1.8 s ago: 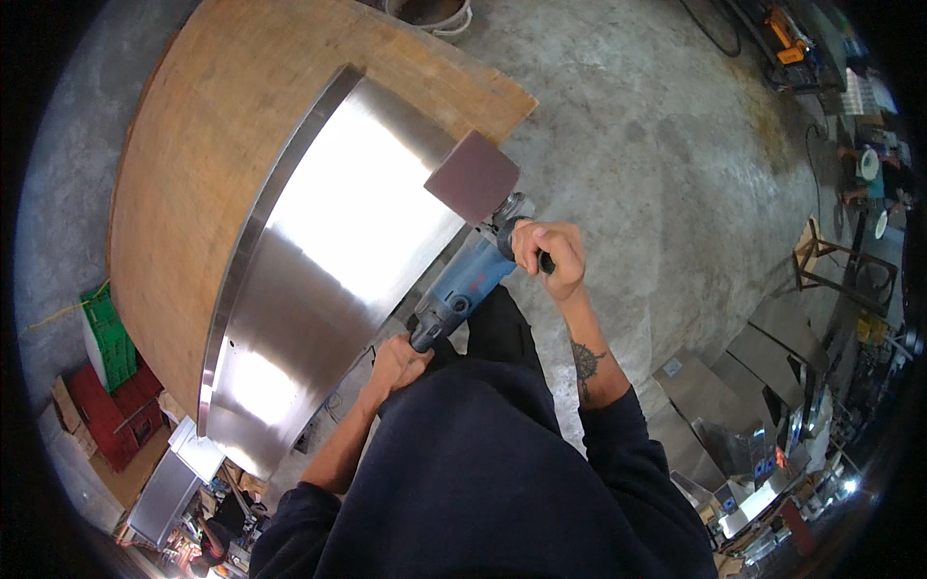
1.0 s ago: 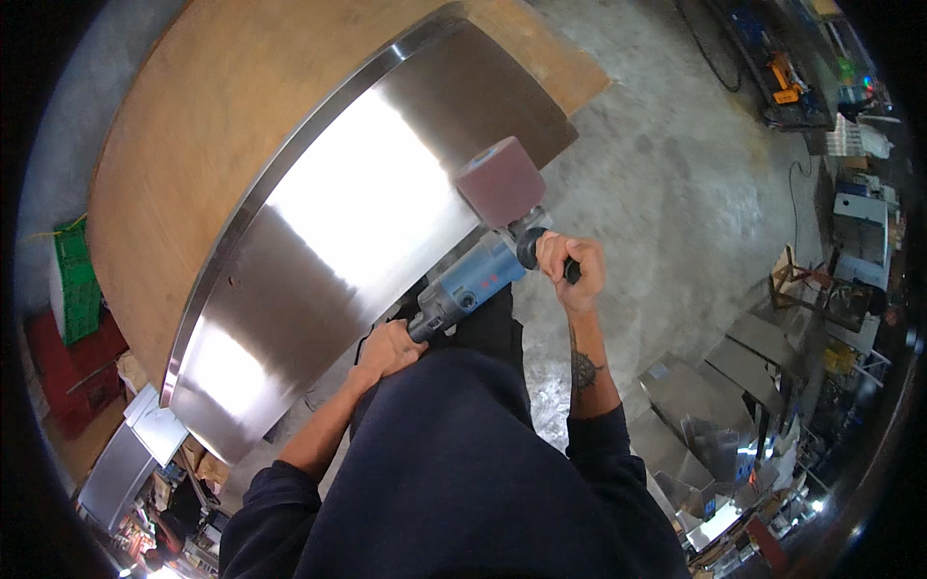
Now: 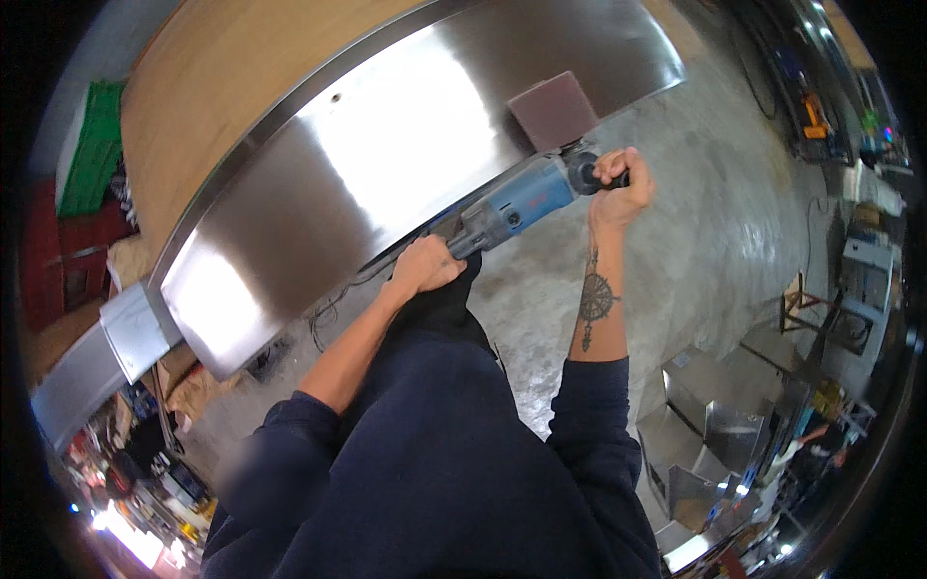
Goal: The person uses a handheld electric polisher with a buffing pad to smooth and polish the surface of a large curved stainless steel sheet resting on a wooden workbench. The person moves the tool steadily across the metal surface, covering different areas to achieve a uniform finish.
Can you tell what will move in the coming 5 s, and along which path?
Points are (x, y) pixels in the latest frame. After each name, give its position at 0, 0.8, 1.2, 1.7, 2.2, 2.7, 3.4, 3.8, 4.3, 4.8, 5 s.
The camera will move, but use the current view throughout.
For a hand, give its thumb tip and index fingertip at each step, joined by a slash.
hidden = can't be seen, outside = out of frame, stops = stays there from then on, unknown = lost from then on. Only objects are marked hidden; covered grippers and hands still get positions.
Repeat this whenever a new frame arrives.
blue electric polisher with maroon buffing drum: (536, 191) (511, 210) (503, 218) (482, 218) (455, 233) (361, 300) (320, 317) (360, 262) (497, 172) (630, 98) (660, 85)
left hand: (463, 265)/(439, 263) (444, 295)/(421, 288) (433, 301)/(412, 296) (402, 321)/(381, 312) (370, 325)/(355, 316) (303, 391)/(296, 377) (269, 401)/(263, 386) (282, 363)/(276, 350) (377, 281)/(364, 278) (533, 171)/(515, 168) (586, 138)/(562, 139)
right hand: (635, 150)/(617, 172) (623, 160)/(607, 183) (625, 160)/(607, 183) (610, 156)/(590, 187) (540, 182)/(528, 220) (392, 274)/(416, 300) (337, 296)/(361, 318) (417, 205)/(431, 251) (586, 112)/(587, 152) (688, 66)/(685, 91) (705, 61)/(705, 81)

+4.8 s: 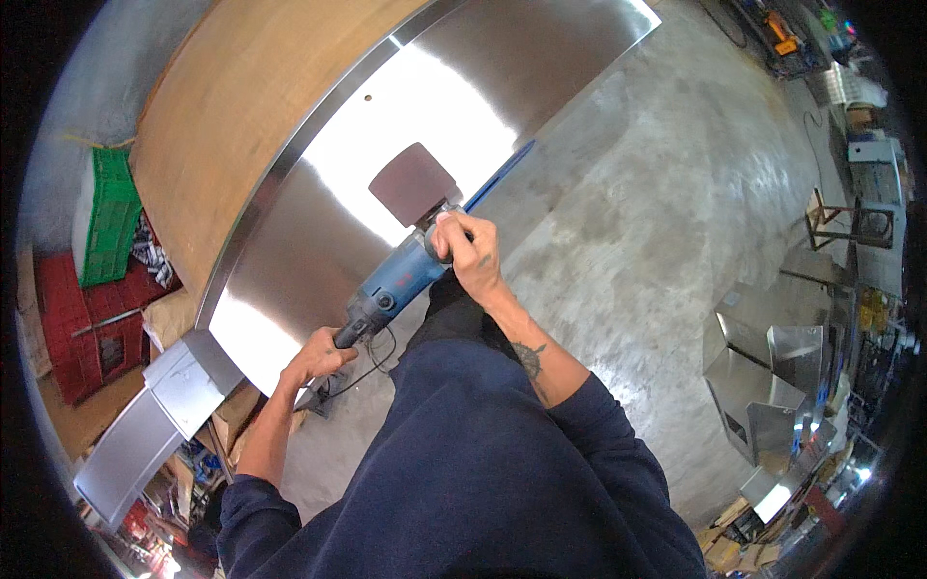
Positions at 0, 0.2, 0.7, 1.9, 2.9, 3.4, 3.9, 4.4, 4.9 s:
blue electric polisher with maroon buffing drum: (408, 266) (446, 224) (546, 138) (633, 40) (658, 11) (653, 26) (642, 49) (647, 50) (657, 56)
left hand: (352, 356)/(341, 356) (379, 323)/(364, 326) (466, 244)/(448, 251) (597, 112)/(571, 125) (635, 72)/(611, 87) (619, 96)/(597, 108) (594, 132)/(569, 143) (595, 138)/(573, 152) (595, 146)/(571, 160)
right hand: (444, 215)/(446, 251) (493, 165)/(493, 201) (609, 83)/(605, 113) (672, 5)/(676, 22) outside outside/(702, 7) (698, 4)/(699, 24) (698, 4)/(697, 24) (705, 3)/(705, 24)

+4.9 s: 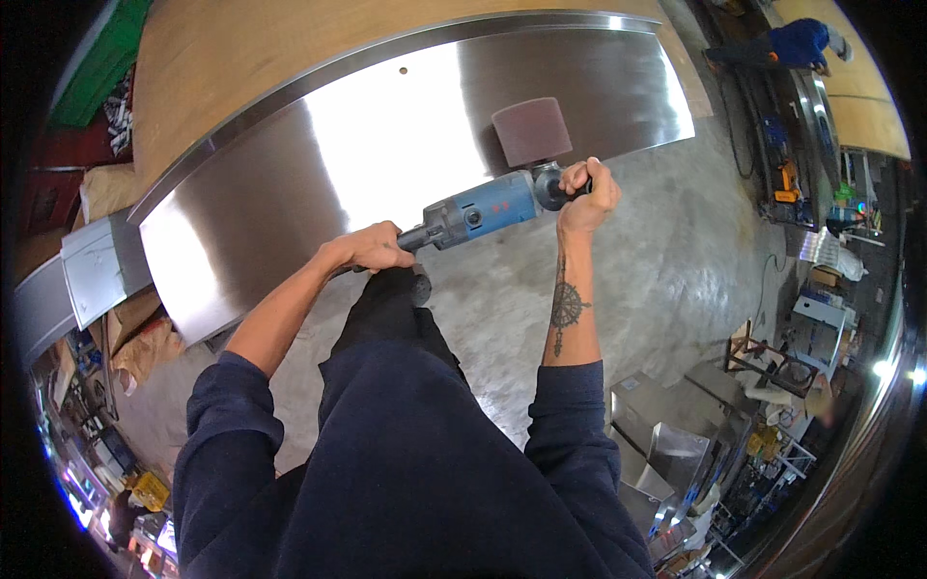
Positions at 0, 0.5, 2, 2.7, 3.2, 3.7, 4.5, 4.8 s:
blue electric polisher with maroon buffing drum: (501, 203) (488, 238) (255, 357) (199, 374) (193, 364) (228, 335) (385, 251) (463, 211)
left hand: (409, 262)/(386, 265) (393, 300)/(370, 304) (224, 386)/(219, 376) (182, 407)/(179, 396) (172, 398)/(167, 388) (189, 380)/(185, 374) (272, 325)/(262, 322) (322, 297)/(303, 294)
right hand: (598, 160)/(580, 183) (597, 190)/(575, 218) (267, 367)/(275, 393) (170, 395)/(190, 414) (177, 378)/(197, 403) (229, 335)/(243, 369) (472, 199)/(456, 250) (562, 160)/(541, 210)

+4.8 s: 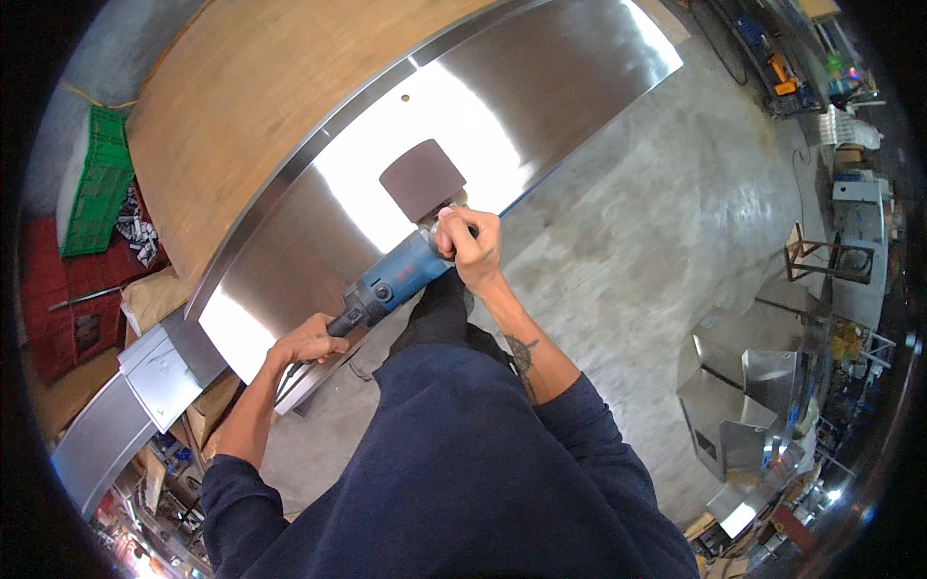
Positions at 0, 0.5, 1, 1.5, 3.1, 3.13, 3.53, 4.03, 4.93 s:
blue electric polisher with maroon buffing drum: (410, 263) (458, 224) (509, 176) (552, 151) (654, 56) (654, 56) (644, 68) (603, 92) (585, 145)
left hand: (347, 349)/(334, 351) (384, 326)/(374, 330) (428, 288)/(415, 293) (471, 259)/(456, 263) (615, 119)/(587, 127) (615, 118)/(587, 126) (599, 136)/(575, 137) (546, 169)/(519, 180) (506, 230)/(484, 241)
right hand: (447, 209)/(450, 247) (511, 166)/(515, 202) (570, 121)/(572, 157) (613, 94)/(619, 122) (703, 30)/(704, 48) (703, 30)/(704, 48) (700, 38)/(700, 58) (680, 59)/(679, 83) (652, 88)/(651, 113)

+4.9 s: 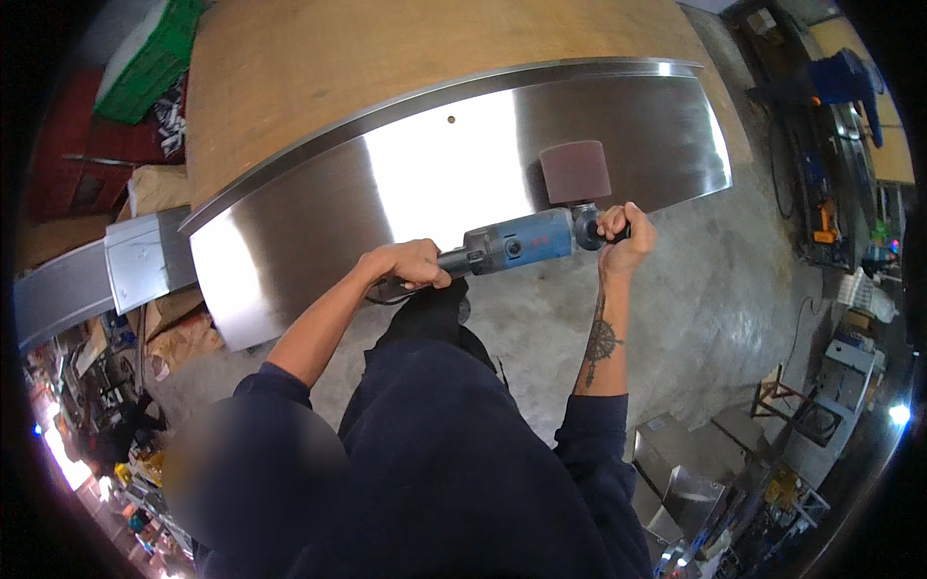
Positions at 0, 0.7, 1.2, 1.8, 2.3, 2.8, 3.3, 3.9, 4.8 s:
blue electric polisher with maroon buffing drum: (539, 237) (539, 276) (429, 323) (292, 368) (228, 377) (212, 374) (229, 352) (313, 314) (560, 242)
left hand: (440, 284)/(416, 286) (431, 329)/(412, 330) (349, 365)/(330, 363) (259, 398)/(255, 392) (210, 407)/(208, 398) (192, 407)/(191, 400) (200, 387)/(195, 382) (242, 362)/(232, 359) (418, 309)/(401, 305)
right hand: (634, 204)/(621, 229) (638, 235)/(623, 262) (543, 281)/(526, 313) (331, 359)/(333, 385) (214, 384)/(230, 404) (196, 379)/(213, 400) (228, 343)/(239, 372) (351, 284)/(353, 325) (646, 202)/(633, 239)

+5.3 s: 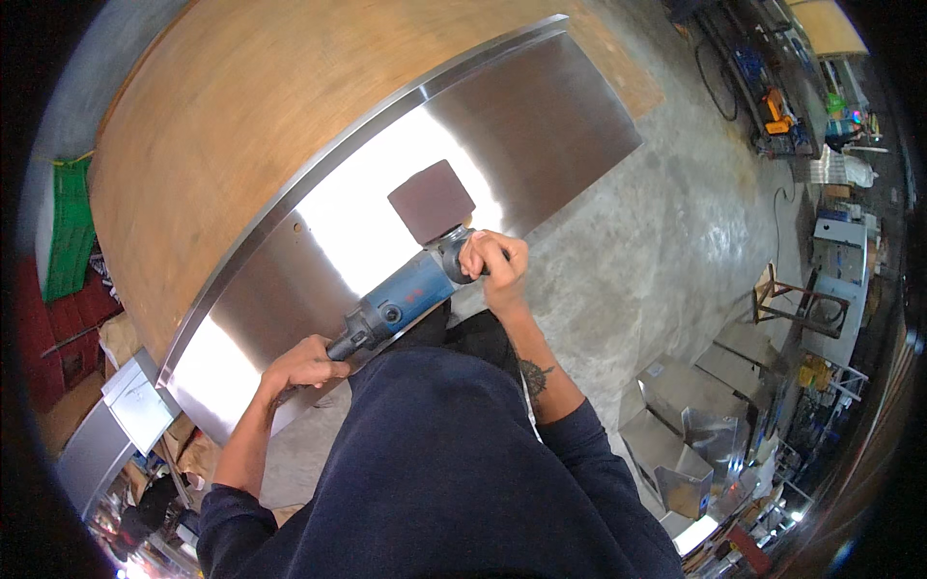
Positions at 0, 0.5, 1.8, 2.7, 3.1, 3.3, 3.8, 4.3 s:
blue electric polisher with maroon buffing drum: (417, 285) (487, 229) (608, 129) (551, 161) (519, 187) (521, 196) (552, 219) (556, 242)
left hand: (345, 370)/(333, 376) (407, 331)/(391, 337) (549, 210)/(520, 222) (475, 255)/(457, 239) (434, 280)/(424, 251) (435, 287)/(426, 257) (462, 305)/(438, 314) (463, 334)/(439, 344)
right hand: (481, 232)/(480, 268) (561, 175)/(557, 212) (674, 98)/(672, 121) (634, 116)/(632, 145) (603, 141)/(599, 170) (604, 148)/(599, 179) (628, 161)/(622, 192) (640, 176)/(636, 209)

